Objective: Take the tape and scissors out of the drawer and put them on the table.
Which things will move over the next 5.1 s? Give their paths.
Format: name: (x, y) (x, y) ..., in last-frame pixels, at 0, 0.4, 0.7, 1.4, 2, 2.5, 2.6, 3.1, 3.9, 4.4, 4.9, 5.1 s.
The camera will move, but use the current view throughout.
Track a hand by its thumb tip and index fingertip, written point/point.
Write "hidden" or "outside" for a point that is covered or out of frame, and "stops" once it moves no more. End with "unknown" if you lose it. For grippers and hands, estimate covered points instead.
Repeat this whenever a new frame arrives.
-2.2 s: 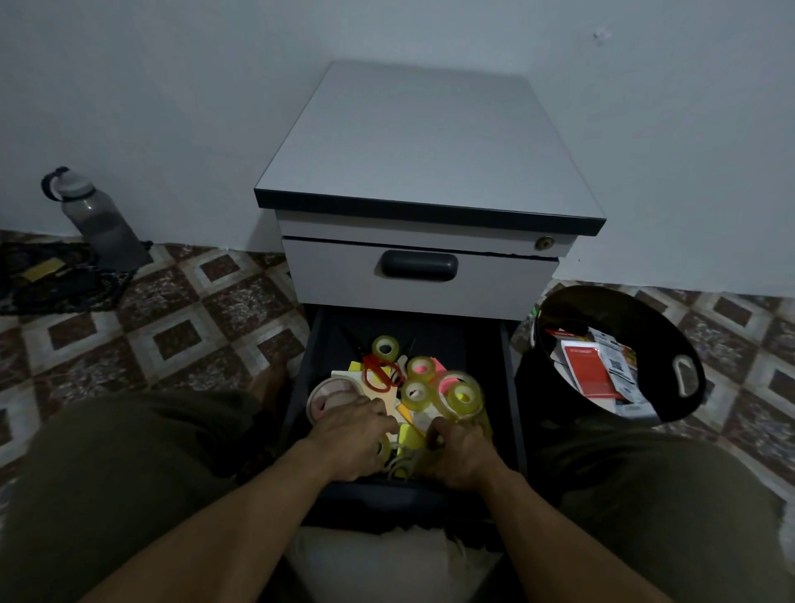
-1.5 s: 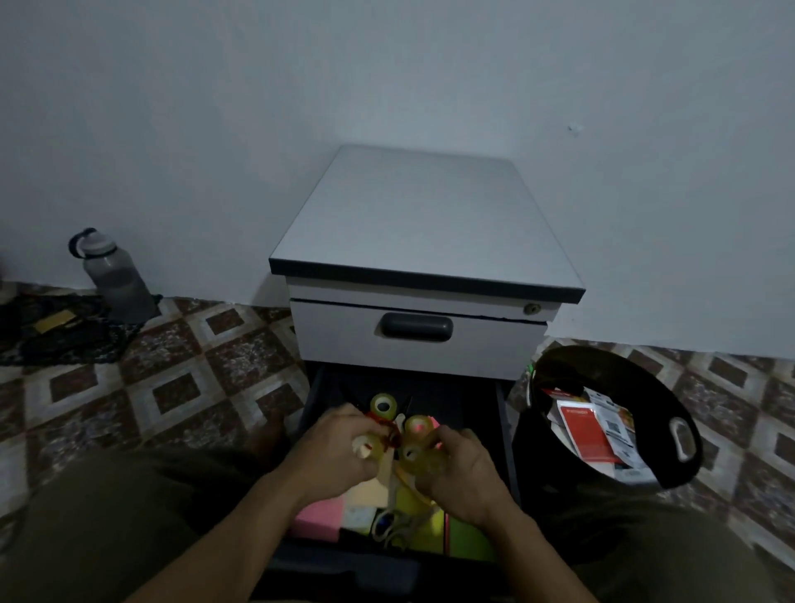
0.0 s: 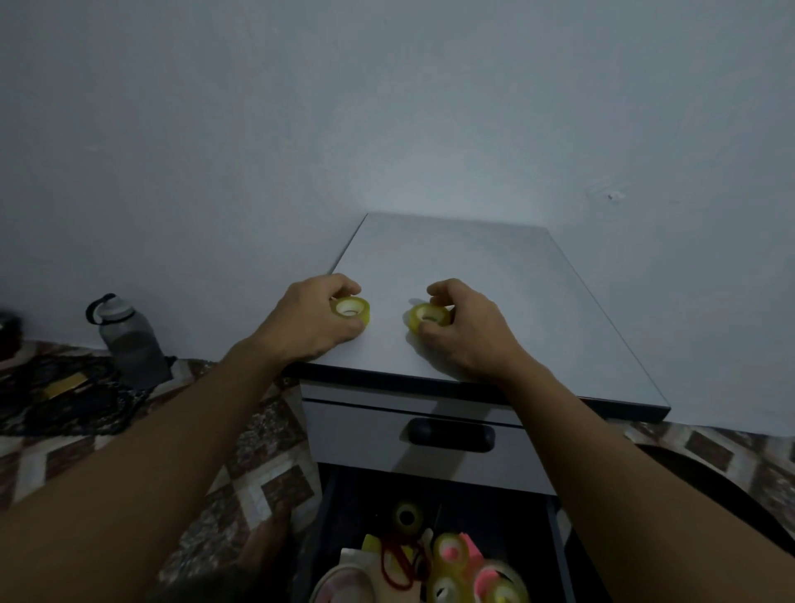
stack of small yellow tape rolls: (445, 591) (445, 591) (445, 591) (444, 595) (446, 591) (404, 519) (404, 514) (405, 516) (407, 513) (387, 539) (386, 535) (364, 449)
stack of small yellow tape rolls: (503, 593) (503, 593) (503, 593) (502, 599) (498, 599) (464, 548) (457, 543) (451, 545) (454, 547) (459, 557) (479, 539) (486, 461)
left hand: (363, 320)/(358, 289) (362, 322)/(351, 276) (363, 364)/(362, 336) outside/(453, 600) outside/(456, 569) (413, 537)/(409, 501) (412, 529)/(407, 492) (415, 539)/(411, 489) (419, 532)/(412, 487) (400, 571)/(403, 508) (389, 584)/(408, 512) (369, 488)/(382, 429)
right hand: (411, 323)/(429, 287) (431, 323)/(445, 284) (495, 376)/(497, 345) outside/(495, 586) outside/(500, 581) (463, 568)/(469, 523) (453, 564)/(458, 517) (441, 568)/(453, 528) (436, 568)/(455, 534) (443, 584)/(456, 543) (466, 584)/(477, 502) (476, 505)/(484, 431)

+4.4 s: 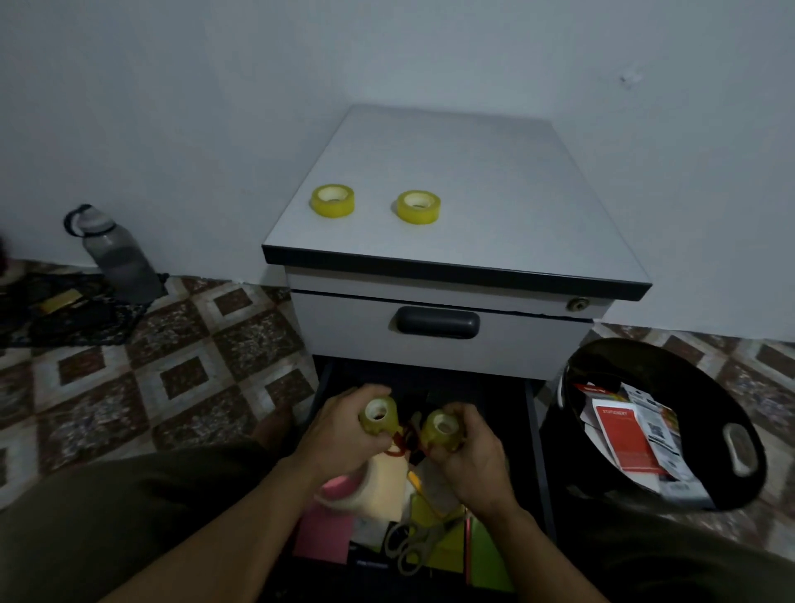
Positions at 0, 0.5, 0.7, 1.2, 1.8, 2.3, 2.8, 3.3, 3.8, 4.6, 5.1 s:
small yellow tape roll: (419, 206) (419, 206) (419, 206) (419, 206) (419, 206) (419, 206) (437, 214) (446, 211) stops
stack of small yellow tape rolls: (379, 415) (373, 406) (347, 326) (335, 143) (334, 164) stops
stack of small yellow tape rolls: (443, 429) (460, 409) (468, 334) (439, 148) (430, 169) (445, 170) stops
cream masking tape roll: (347, 486) (347, 486) (347, 486) (347, 486) (347, 486) (347, 486) (347, 486) (347, 486) (347, 486) (347, 486) (340, 464)
left hand: (390, 436)/(393, 390) (377, 435)/(393, 378) (355, 353)/(366, 300) (350, 158)/(348, 123) (341, 176)/(347, 147) (352, 169)/(347, 139) (344, 190)/(344, 148) (343, 192)/(345, 151) (326, 171)/(328, 134) (371, 434)/(374, 404) (358, 501)/(378, 466)
right hand: (428, 448)/(441, 416) (446, 436)/(459, 372) (456, 366)/(466, 301) (425, 162)/(439, 123) (416, 182)/(428, 150) (427, 174)/(445, 148) (433, 199)/(447, 147) (441, 196)/(449, 145) (454, 183)/(465, 141) (480, 425)/(475, 405) (466, 495)/(456, 462)

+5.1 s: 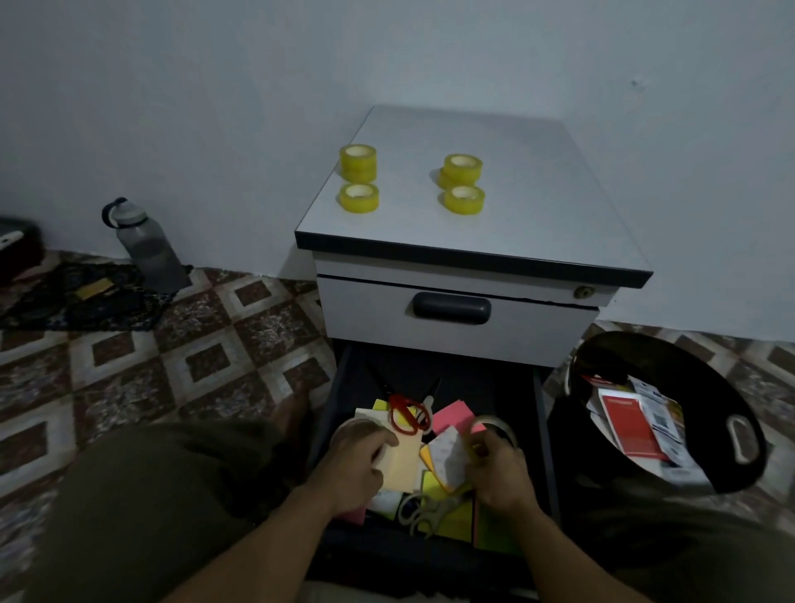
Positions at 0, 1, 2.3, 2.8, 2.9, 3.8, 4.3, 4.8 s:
cream masking tape roll: (358, 438) (368, 339) (376, 153) (378, 152) (368, 146) stops
large thin clear tape roll: (492, 436) (475, 351) (438, 159) (440, 160) (450, 161) stops
cream-handled scissors: (499, 482) (499, 482) (499, 482) (499, 482) (499, 482) (499, 482) (496, 469) (494, 458)
left hand: (374, 472)/(392, 443) (361, 349)/(392, 330) (395, 121)/(403, 144) (388, 125)/(404, 135) (389, 115)/(402, 120) (391, 304)/(403, 298) (402, 430)/(407, 406) (406, 440)/(413, 415)
right hand: (474, 471)/(465, 441) (487, 370)/(473, 352) (441, 148)/(433, 154) (442, 147)/(436, 155) (448, 136)/(438, 143) (490, 300)/(478, 290) (477, 448)/(471, 430) (479, 481)/(477, 452)

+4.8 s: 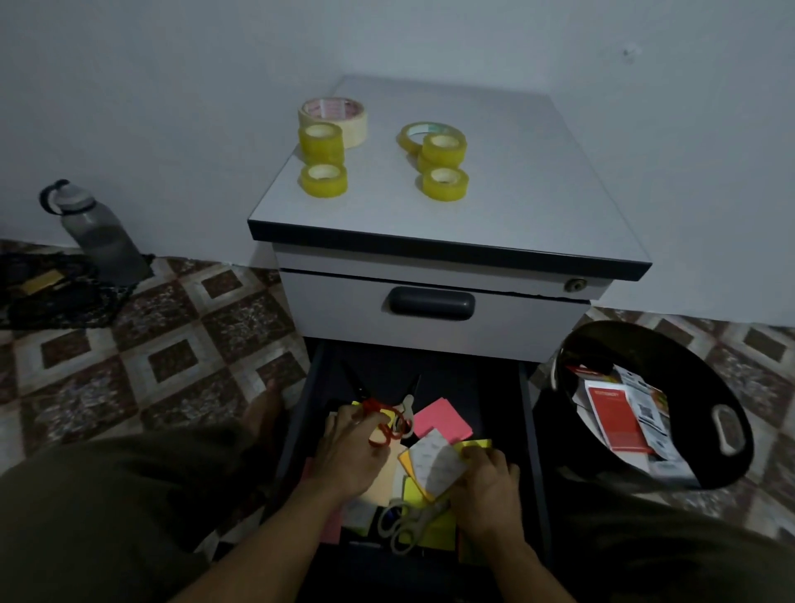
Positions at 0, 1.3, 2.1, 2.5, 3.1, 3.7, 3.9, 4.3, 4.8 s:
red-handled scissors: (379, 416) (374, 432) (363, 444) (364, 447) (399, 427) (526, 98) (527, 115) (511, 136) (509, 142)
cream-handled scissors: (479, 461) (474, 454) (473, 461) (474, 453) (565, 408) (612, 154) (589, 148) (561, 146) (558, 151)
left hand: (385, 445)/(393, 417) (389, 458)/(390, 418) (377, 460)/(381, 423) (384, 462)/(392, 421) (410, 458)/(424, 371) (536, 134)/(538, 117) (537, 140)/(536, 130) (519, 159)/(518, 143) (525, 164)/(520, 139)
right hand: (463, 485)/(461, 453) (449, 485)/(452, 455) (441, 485)/(451, 463) (450, 474)/(450, 434) (514, 436)/(516, 375) (578, 189)/(577, 163) (568, 173)/(564, 155) (534, 165)/(542, 147) (536, 160)/(544, 151)

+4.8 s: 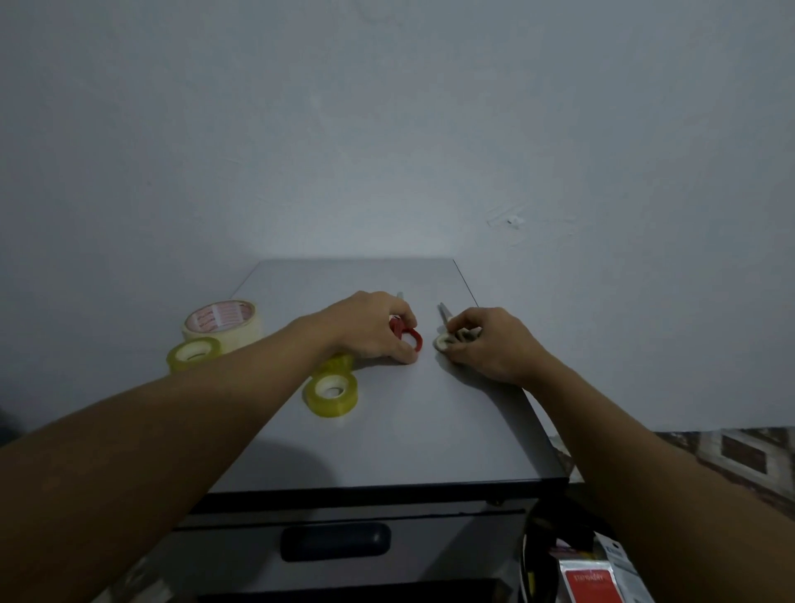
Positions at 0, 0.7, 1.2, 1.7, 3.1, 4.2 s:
left hand: (422, 352)/(417, 322) (307, 410)/(318, 375) outside outside outside outside
right hand: (434, 345)/(443, 330) (441, 423)/(440, 376) outside outside outside outside

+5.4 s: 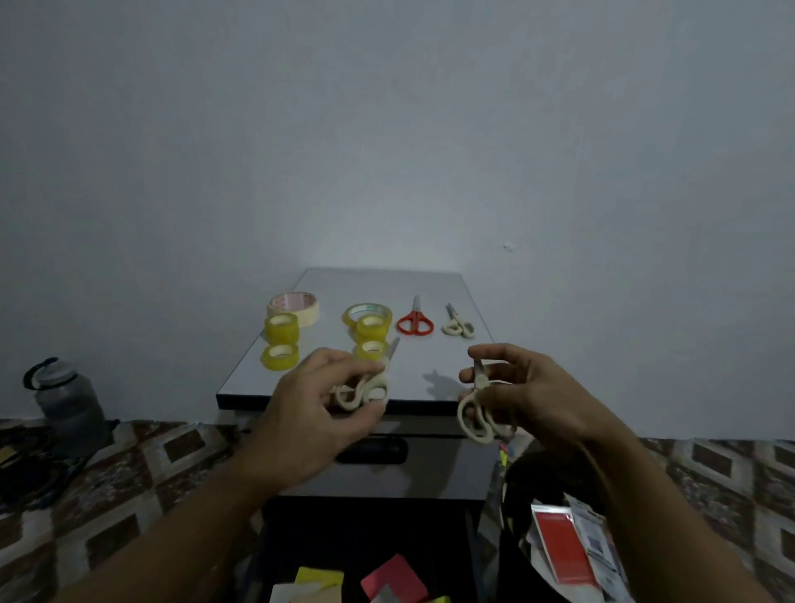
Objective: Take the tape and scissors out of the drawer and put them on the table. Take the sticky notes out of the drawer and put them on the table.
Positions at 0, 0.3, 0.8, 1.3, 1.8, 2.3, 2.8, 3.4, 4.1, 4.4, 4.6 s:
cream-handled scissors: (369, 384) (403, 301) (420, 307) (421, 316) stops
cream-handled scissors: (482, 410) (488, 333) (460, 319) stops
left hand: (383, 405)/(385, 370) (418, 310)/(421, 290) (432, 312)/(431, 305) (435, 328)/(430, 313) (435, 329)/(428, 311) (418, 311)/(416, 297) (357, 349)/(364, 336) (326, 581)/(328, 546) outside/(322, 570) outside/(321, 567) outside/(317, 568)
right hand: (478, 398)/(469, 358) (487, 327)/(482, 302) (463, 312)/(456, 296) (461, 309)/(455, 299) (461, 317)/(452, 306) (472, 312)/(466, 295) (451, 348)/(444, 326) (404, 565)/(404, 531) outside/(409, 583) outside/(412, 588) outside/(418, 602)

